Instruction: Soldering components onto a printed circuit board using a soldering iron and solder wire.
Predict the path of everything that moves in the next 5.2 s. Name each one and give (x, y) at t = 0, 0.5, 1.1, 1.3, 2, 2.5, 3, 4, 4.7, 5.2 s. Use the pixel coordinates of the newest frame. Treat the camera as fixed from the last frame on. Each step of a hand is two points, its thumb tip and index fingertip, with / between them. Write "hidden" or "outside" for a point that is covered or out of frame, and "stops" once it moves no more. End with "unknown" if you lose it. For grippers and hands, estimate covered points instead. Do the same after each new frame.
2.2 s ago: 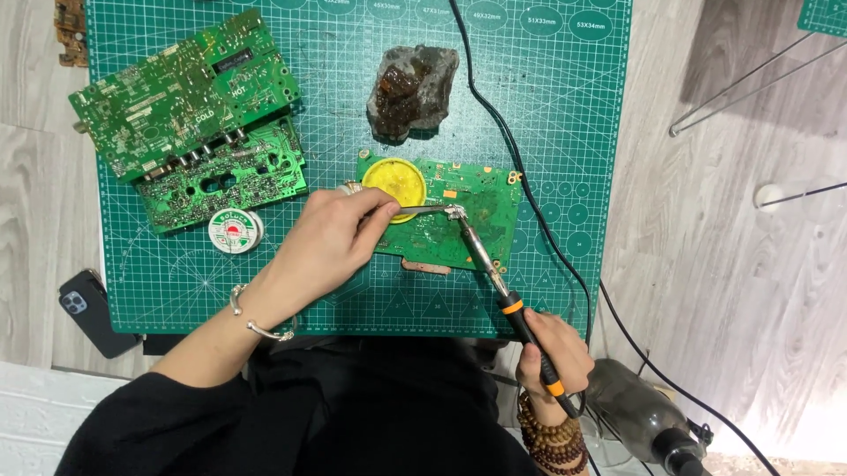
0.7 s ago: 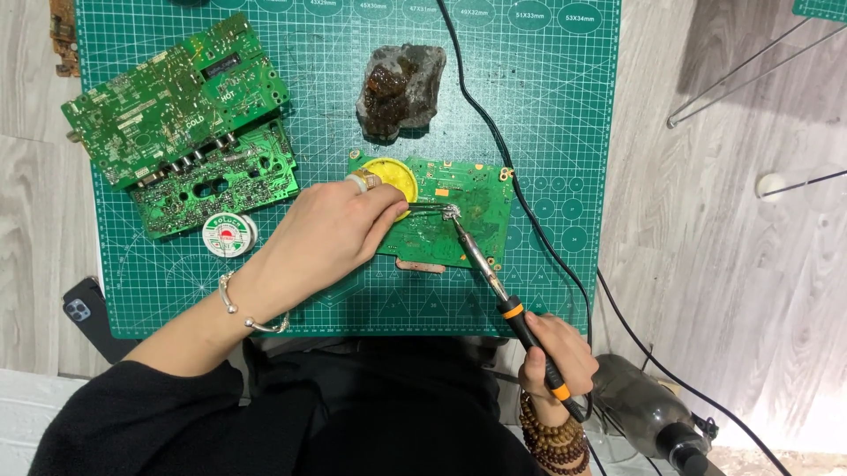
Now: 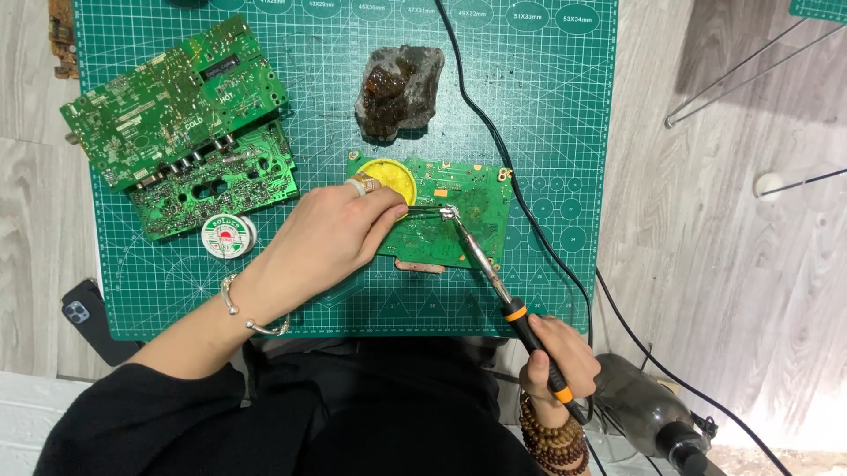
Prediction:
left hand: (397, 210)/(396, 206) (384, 213)/(382, 212) (386, 213)/(387, 209) (384, 215)/(384, 217) (379, 215)/(381, 218) (394, 210)/(392, 206) (388, 216)/(389, 214) (387, 208)/(390, 209) (392, 217)/(395, 212) (388, 224)/(393, 222)
right hand: (534, 347)/(531, 321) (536, 343)/(533, 318) (541, 346)/(536, 319) (541, 345)/(533, 318) (549, 346)/(539, 317) (547, 344)/(537, 317) (550, 338)/(540, 309) (546, 343)/(538, 314) (538, 339)/(533, 313) (538, 342)/(531, 316)

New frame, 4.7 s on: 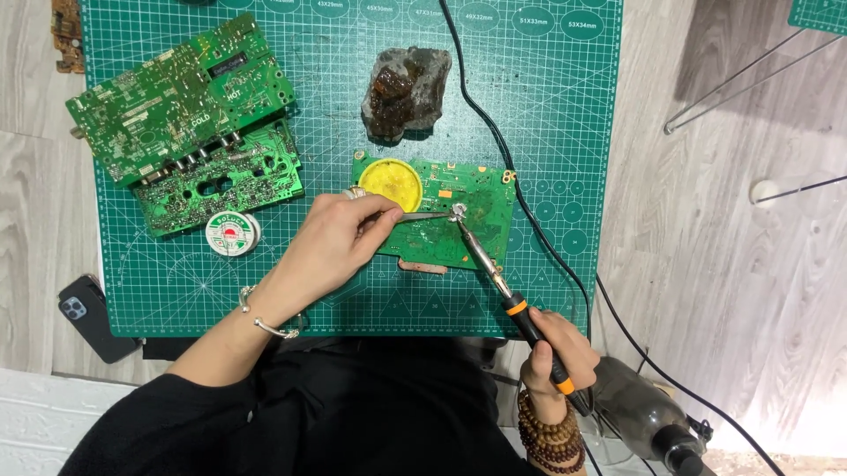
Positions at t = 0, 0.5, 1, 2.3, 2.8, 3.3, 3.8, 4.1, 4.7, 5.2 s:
black and orange soldering iron: (516, 308) (515, 309) (506, 308) (511, 304) (516, 303) (522, 308) (539, 293) (536, 280) stops
right hand: (539, 338)/(533, 313) (538, 341)/(532, 316) (523, 339)/(521, 318) (530, 338)/(525, 310) (539, 335)/(532, 308) (550, 340)/(541, 312) (570, 325)/(558, 295) (567, 318)/(555, 280) stops

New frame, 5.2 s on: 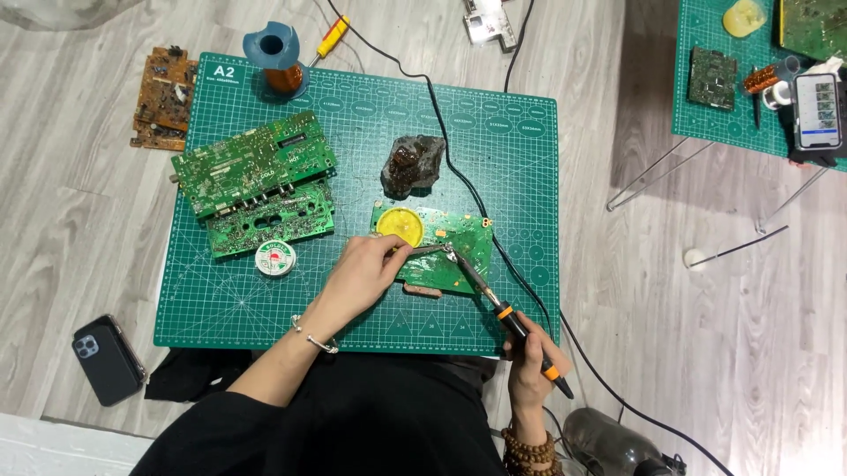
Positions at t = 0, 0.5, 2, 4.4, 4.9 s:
black and orange soldering iron: (504, 313) (510, 314) (504, 324) (520, 325) (521, 334)
right hand: (533, 336)/(519, 313) (540, 336)/(526, 314) (537, 343)/(520, 322) (557, 341)/(536, 324) (560, 349)/(539, 331)

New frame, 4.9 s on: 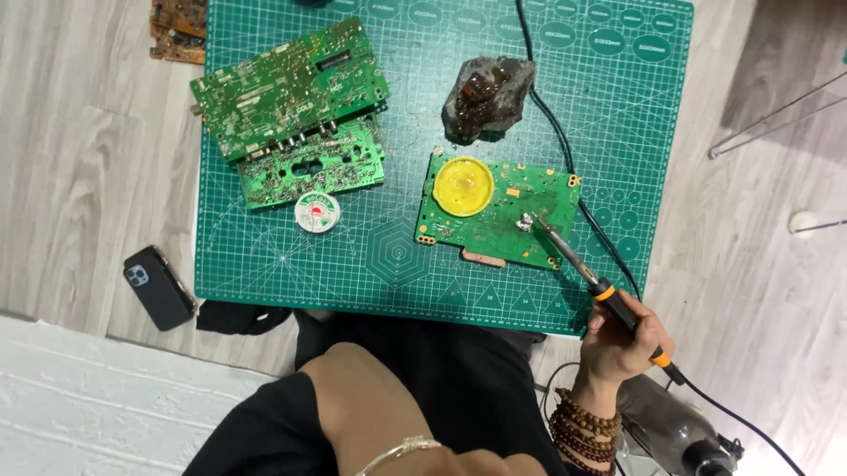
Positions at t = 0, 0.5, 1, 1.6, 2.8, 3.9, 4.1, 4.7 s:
black and orange soldering iron: (605, 292) (610, 288) (601, 259) (584, 189) (635, 214) (656, 203) (661, 209) (658, 224)
metal tweezers: hidden (419, 302) (432, 236) (433, 187) (437, 223) (166, 107) (167, 105) (333, 156)
right hand: (656, 319)/(629, 291) (645, 305)/(630, 287) (653, 276)/(623, 259) (620, 189)/(598, 175) (692, 240)/(657, 215) (706, 227)/(670, 203) (714, 236)/(675, 213) (714, 248)/(680, 230)

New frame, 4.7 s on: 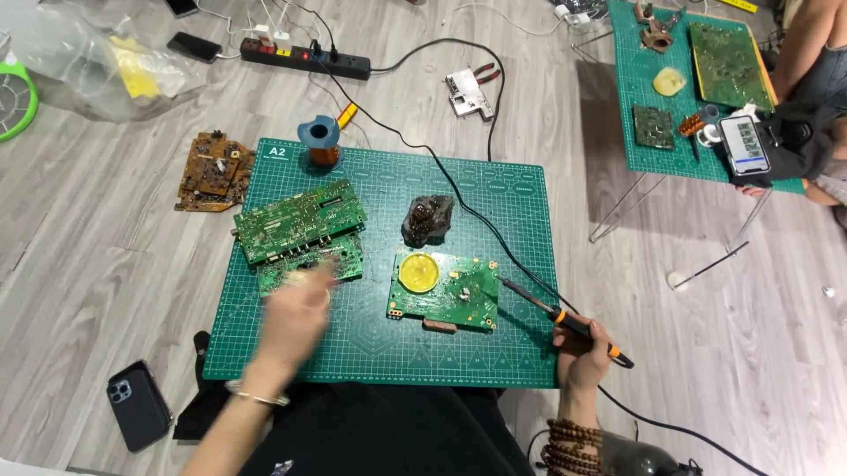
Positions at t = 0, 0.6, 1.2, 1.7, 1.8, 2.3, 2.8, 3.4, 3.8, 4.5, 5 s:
black and orange soldering iron: (559, 316) (543, 320) (543, 320) (546, 320) (544, 319) (526, 318) (516, 319) (519, 317) (524, 323) (518, 325) (515, 323)
metal tweezers: (336, 283) (446, 305) (451, 295) (454, 297) (445, 303) (422, 276) (435, 294) (382, 212) outside hidden (429, 271)
left hand: (328, 285)/(336, 267) (440, 310)/(446, 300) (446, 303)/(453, 293) (441, 309)/(450, 295) (435, 310)/(441, 300) (419, 287)/(421, 275) (426, 303)/(431, 294) (402, 221)/(430, 210) (252, 26)/outside unknown
right hand: (597, 324)/(573, 317) (583, 322)/(560, 322) (582, 322)/(560, 320) (583, 322)/(560, 317) (581, 324)/(559, 317) (561, 324)/(539, 317) (551, 326)/(529, 320) (557, 325)/(533, 318) (560, 330)/(536, 322) (557, 332)/(532, 326) (549, 331)/(527, 323)

